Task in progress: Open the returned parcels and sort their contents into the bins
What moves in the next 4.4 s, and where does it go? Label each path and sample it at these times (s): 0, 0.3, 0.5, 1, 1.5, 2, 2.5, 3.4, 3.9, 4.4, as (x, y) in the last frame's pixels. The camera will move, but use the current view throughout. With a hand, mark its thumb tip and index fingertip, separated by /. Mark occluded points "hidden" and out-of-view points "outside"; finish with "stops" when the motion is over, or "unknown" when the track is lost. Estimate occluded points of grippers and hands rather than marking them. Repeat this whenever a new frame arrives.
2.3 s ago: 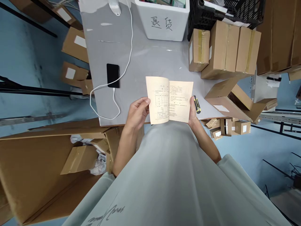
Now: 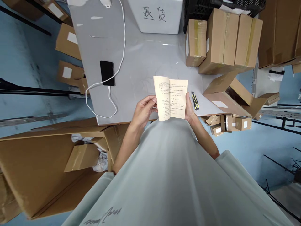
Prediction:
yellow paperback book: (170, 99) (173, 98) (169, 99) (163, 98) (164, 99) (164, 96) (163, 92) stops
left hand: (158, 98)/(158, 101) (161, 98)/(159, 96) (162, 101)/(160, 101) (153, 98)/(153, 96) (153, 98)/(152, 95) (154, 98)/(153, 94) (165, 97)/(160, 93) (149, 90)/(148, 95) (143, 90)/(142, 96) (155, 93)/(152, 98)
right hand: (184, 87)/(166, 90) (182, 87)/(167, 90) (177, 89)/(166, 92) (172, 95)/(171, 95) (173, 95)/(173, 97) (174, 94)/(171, 94) (171, 96)/(168, 90) (174, 96)/(173, 87) (177, 96)/(175, 87) (171, 98)/(170, 87)

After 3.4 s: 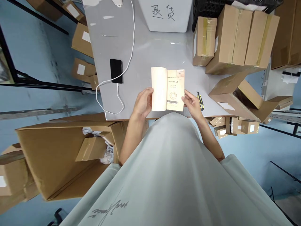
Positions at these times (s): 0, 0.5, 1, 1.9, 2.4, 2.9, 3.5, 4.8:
yellow paperback book: (168, 90) (166, 90) (167, 91) (168, 93) (169, 93) (167, 94) (163, 95) (168, 88)
left hand: (155, 88)/(153, 94) (149, 89)/(148, 94) (160, 92)/(157, 97) (165, 98)/(165, 96) (150, 93)/(156, 91) (153, 96)/(158, 93) (145, 91)/(168, 93) (144, 86)/(162, 86)
right hand: (179, 96)/(179, 87) (182, 96)/(181, 86) (176, 98)/(175, 87) (176, 103)/(173, 89) (186, 97)/(179, 89) (181, 100)/(175, 90) (157, 118)/(160, 105) (187, 102)/(188, 101)

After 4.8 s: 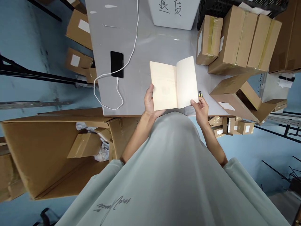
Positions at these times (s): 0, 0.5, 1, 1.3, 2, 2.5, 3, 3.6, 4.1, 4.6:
yellow paperback book: (174, 85) (169, 83) (173, 81) (172, 80) (171, 78) (171, 79) (180, 83) (212, 62) outside outside
left hand: (152, 81)/(168, 83) (159, 80)/(175, 83) (150, 76)/(166, 75) (147, 76)/(163, 74) (149, 75)/(164, 68) (150, 74)/(165, 64) (179, 80)/(185, 80) (208, 59)/(201, 57) outside (226, 6)/outside
right hand: (192, 100)/(192, 99) (168, 108)/(164, 107) (191, 97)/(192, 100) (193, 96)/(194, 101) (194, 97)/(194, 102) (195, 98)/(194, 102) (192, 95)/(190, 86) (218, 65)/(216, 64) (240, 2)/outside (243, 6)/(245, 5)

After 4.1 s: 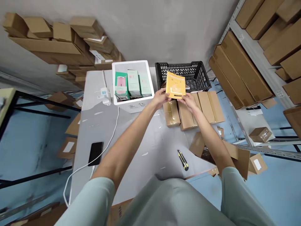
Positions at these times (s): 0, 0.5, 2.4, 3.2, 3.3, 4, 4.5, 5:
yellow paperback book: (175, 85) (177, 78) stops
long opened cardboard box: (225, 154) (225, 154) (164, 159) (165, 156) (166, 155) (166, 159) (165, 154) (184, 148)
right hand: (179, 96)/(182, 93) (183, 96)/(184, 94) (187, 180)/(192, 165) (184, 154)/(187, 153) (184, 151)/(188, 153) (180, 161)/(183, 159) (182, 170)/(184, 163) (219, 177)/(218, 170)

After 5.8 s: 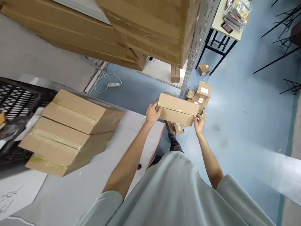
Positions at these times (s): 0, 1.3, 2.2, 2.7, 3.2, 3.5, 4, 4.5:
long opened cardboard box: (178, 110) (160, 100) stops
small taped cardboard parcel: (47, 166) (47, 166) (47, 166) (45, 169) (80, 189) (81, 190) (105, 159) (103, 156)
left hand: (160, 108)/(159, 102) (131, 135)/(132, 130) (64, 204)/(63, 197) (67, 177)/(63, 172) (101, 188)/(79, 201) (101, 194)/(76, 204) (113, 176)/(91, 169) (117, 169)/(93, 168)
right hand: (195, 115)/(194, 113) (164, 111)/(165, 111) (73, 185)/(79, 170) (62, 176)/(66, 163) (90, 187)/(96, 177) (84, 179)/(89, 168) (110, 150)/(119, 141) (106, 146)/(112, 139)

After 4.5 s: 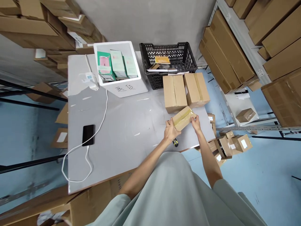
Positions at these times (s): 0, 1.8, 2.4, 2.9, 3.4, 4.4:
small taped cardboard parcel: (183, 119) (149, 142) (144, 146) (144, 144) (141, 140) (142, 144)
left hand: (180, 133)/(172, 119) (140, 157)/(136, 139) (134, 159)/(134, 149) (134, 151)/(133, 144) (131, 151)/(134, 146) (126, 157)/(128, 147)
right hand: (191, 116)/(192, 115) (161, 147)/(163, 143) (157, 150)/(160, 142) (153, 140)/(156, 134) (151, 145)/(155, 137) (154, 138)/(158, 134)

